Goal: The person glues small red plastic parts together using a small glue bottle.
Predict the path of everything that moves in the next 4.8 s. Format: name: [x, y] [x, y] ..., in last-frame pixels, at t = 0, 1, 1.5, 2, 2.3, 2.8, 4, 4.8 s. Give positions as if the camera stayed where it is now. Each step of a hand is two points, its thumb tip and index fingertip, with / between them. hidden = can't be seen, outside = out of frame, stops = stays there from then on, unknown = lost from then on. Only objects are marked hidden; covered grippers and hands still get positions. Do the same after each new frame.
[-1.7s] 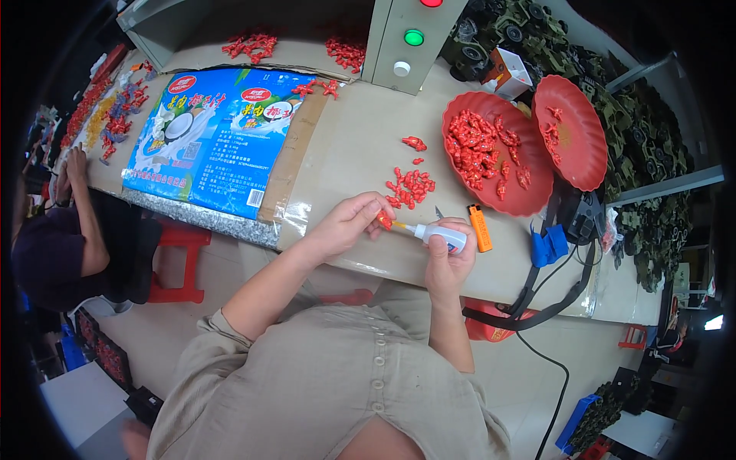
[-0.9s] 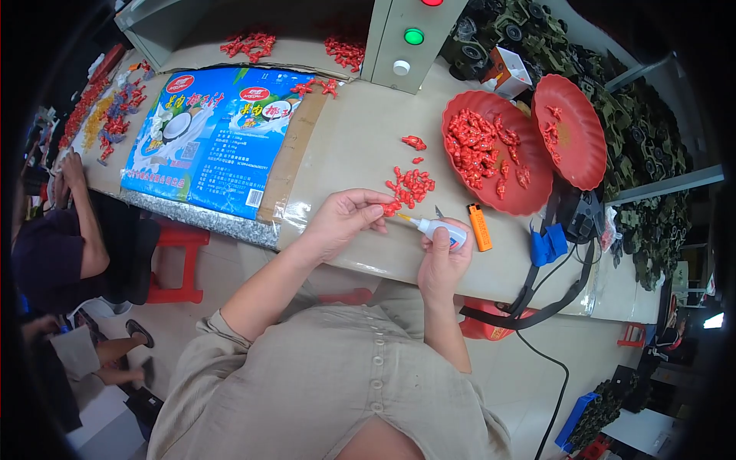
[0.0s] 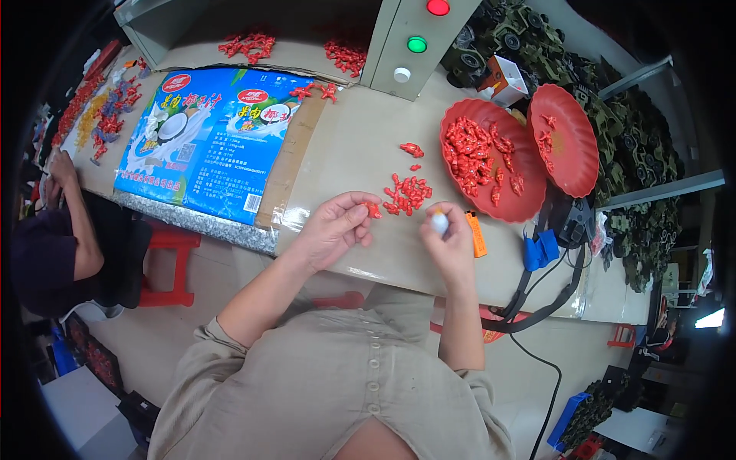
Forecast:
small white glue bottle with yellow nozzle: [439, 222] [423, 204] [447, 236] [438, 256] [436, 258] [431, 256] hidden [422, 261]
red plastic toy body part: [371, 209] [372, 207] [393, 225] [398, 239] stops
tiny red plastic piece: hidden hidden [420, 223] [408, 240] [406, 241] [404, 239] hidden hidden
left hand: [364, 209]/[379, 204] [363, 207]/[378, 201] [384, 221]/[400, 217] [390, 235]/[404, 231] [392, 236]/[406, 233] [393, 235]/[405, 230] [390, 239]/[403, 237] [395, 243]/[407, 233]
right hand: [423, 224]/[430, 208] [404, 207]/[413, 207] [432, 226]/[429, 225] [417, 245]/[415, 245] [413, 246]/[412, 247] [410, 244]/[409, 242] unknown

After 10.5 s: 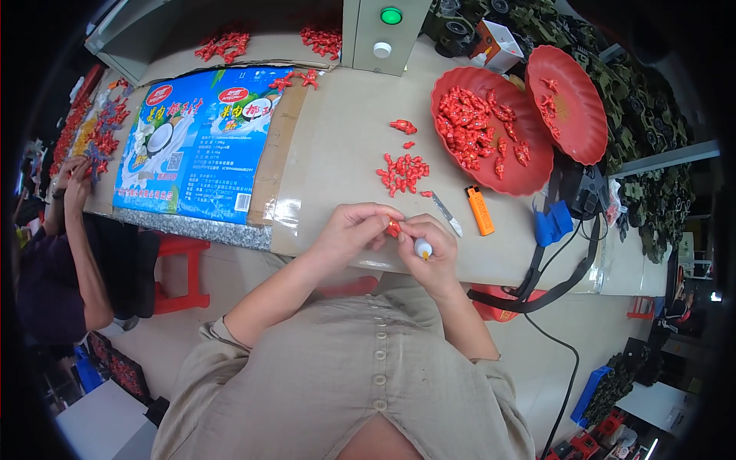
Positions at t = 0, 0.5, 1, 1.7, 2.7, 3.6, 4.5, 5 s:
small white glue bottle with yellow nozzle: [423, 248] [422, 258] [420, 257] [425, 248] [426, 242] [429, 239] [435, 242] [439, 241]
red plastic toy body part: [392, 229] [392, 235] [391, 236] [394, 229] [393, 223] [395, 224] [393, 136] [399, 123]
left hand: [387, 223]/[401, 221] [390, 228]/[403, 229] [387, 230]/[401, 229] [389, 228]/[404, 223] [391, 224]/[404, 221] [386, 216]/[390, 215] [396, 144]/[399, 136] [363, 114]/[362, 104]
right hand: [403, 237]/[406, 231] [403, 242]/[406, 236] [401, 247]/[404, 237] [404, 238]/[406, 230] [403, 235]/[405, 228] [405, 232]/[407, 226] [413, 235]/[413, 229] [417, 233]/[418, 229]

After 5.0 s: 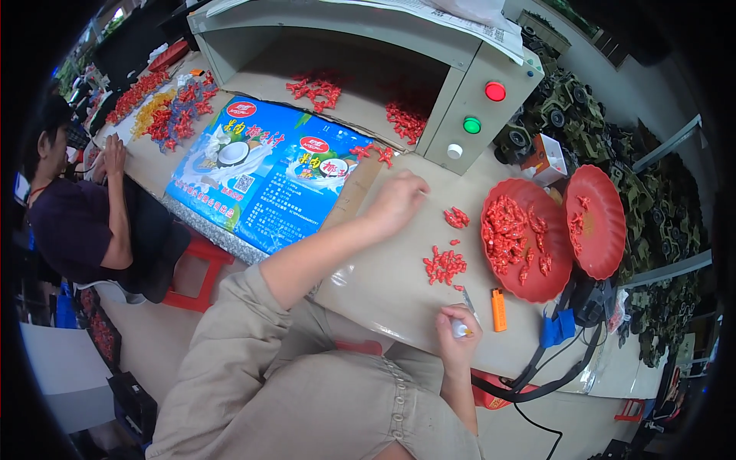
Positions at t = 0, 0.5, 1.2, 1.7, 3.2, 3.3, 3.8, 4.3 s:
small white glue bottle with yellow nozzle: [459, 329] [457, 331] [463, 336] [463, 339] [464, 318] [456, 307] [469, 302] [467, 305]
bunch of red plastic figures: [373, 153] [330, 111] [283, 70] hidden [293, 81] stops
red plastic toy body part: hidden hidden hidden hidden [399, 149] [402, 193] [410, 271] [417, 284]
left hand: [422, 202]/[424, 193] [388, 168]/[383, 158] [290, 71]/[281, 74] [303, 79]/[301, 81] [395, 142]/[410, 146] [397, 188]/[414, 188] [414, 285]/[421, 269] [421, 296]/[421, 281]
right hand: [442, 318]/[444, 315] [440, 322]/[442, 318] [448, 329]/[449, 324] [446, 331]/[449, 324] [448, 315]/[461, 299] [451, 314]/[464, 293] [473, 306]/[478, 288] [469, 306]/[473, 296]

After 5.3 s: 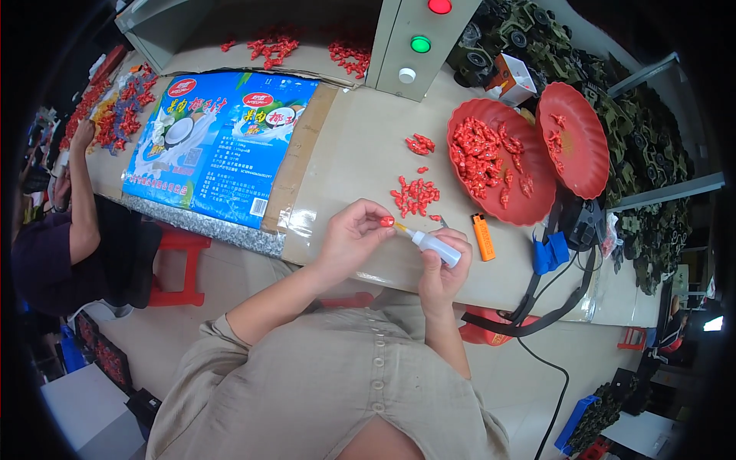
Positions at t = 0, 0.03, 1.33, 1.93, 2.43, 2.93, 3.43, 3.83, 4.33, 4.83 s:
left hand: [392, 232]/[389, 217] [392, 233]/[389, 217] [389, 230]/[386, 215] [388, 226]/[387, 210] [380, 222]/[393, 233] [382, 225]/[393, 237] [384, 226]/[395, 231] [378, 227]/[389, 214] stops
right hand: [427, 252]/[443, 240] [428, 253]/[443, 240] [426, 253]/[441, 243] [453, 246]/[455, 235] [443, 249]/[451, 238] [438, 251]/[448, 240] [443, 251]/[450, 240] [446, 244]/[447, 236] stops

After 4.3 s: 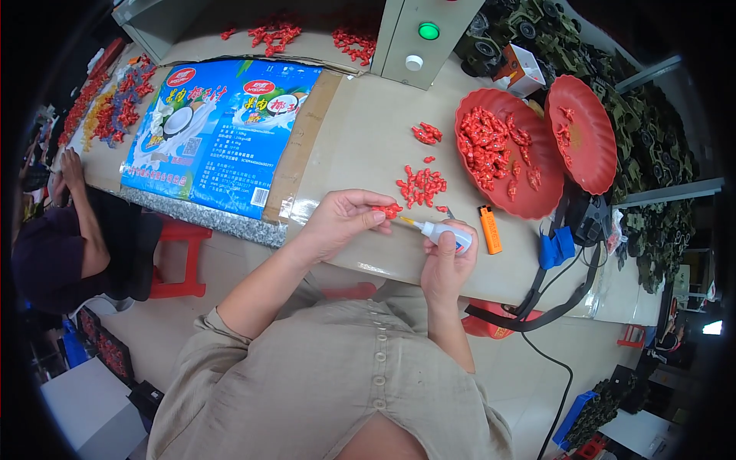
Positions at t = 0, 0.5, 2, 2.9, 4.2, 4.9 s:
small white glue bottle with yellow nozzle: [447, 235] [449, 235] [449, 249] [439, 255] [433, 258] [430, 257]
red plastic toy body part: [390, 210] [389, 207] [405, 232] stops
tiny red plastic piece: hidden hidden [425, 232] [412, 237] [408, 236] hidden
left hand: [383, 218]/[395, 206] [383, 213]/[393, 201] [398, 226]/[415, 224] [399, 232]/[414, 230] [399, 241]/[414, 232] [401, 242]/[413, 234]
right hand: [450, 235]/[452, 228] [454, 237]/[455, 226] [431, 237]/[429, 233] [419, 242]/[417, 243] [413, 250]/[413, 240] [410, 249]/[412, 241]

